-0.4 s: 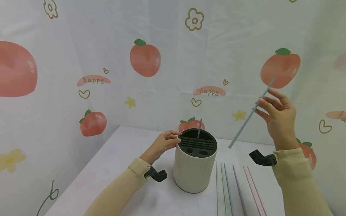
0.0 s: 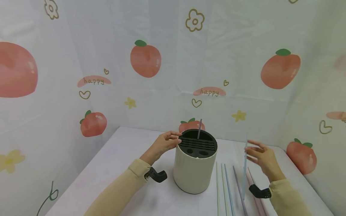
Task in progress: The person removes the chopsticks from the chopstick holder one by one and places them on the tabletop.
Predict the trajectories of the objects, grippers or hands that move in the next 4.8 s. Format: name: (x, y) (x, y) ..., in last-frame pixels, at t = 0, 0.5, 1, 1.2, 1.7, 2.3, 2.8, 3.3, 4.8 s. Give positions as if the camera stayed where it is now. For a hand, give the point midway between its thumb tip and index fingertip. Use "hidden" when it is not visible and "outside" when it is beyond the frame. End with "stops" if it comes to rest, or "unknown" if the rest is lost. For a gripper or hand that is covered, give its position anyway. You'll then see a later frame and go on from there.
light blue chopstick: (245, 167) (236, 187) (235, 190) stops
purple chopstick: (199, 133) (199, 133) (199, 133) (199, 133) (199, 133) (199, 133) (199, 133) (199, 133) (250, 179)
right hand: (246, 145) (233, 172) (232, 176) (232, 177) (231, 178) (229, 147) (208, 121) (198, 132) (244, 159)

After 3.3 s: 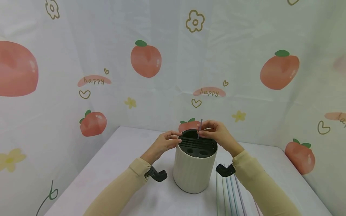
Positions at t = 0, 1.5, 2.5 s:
purple chopstick: (199, 133) (249, 179) (244, 191)
right hand: (197, 132) (244, 159) (239, 178)

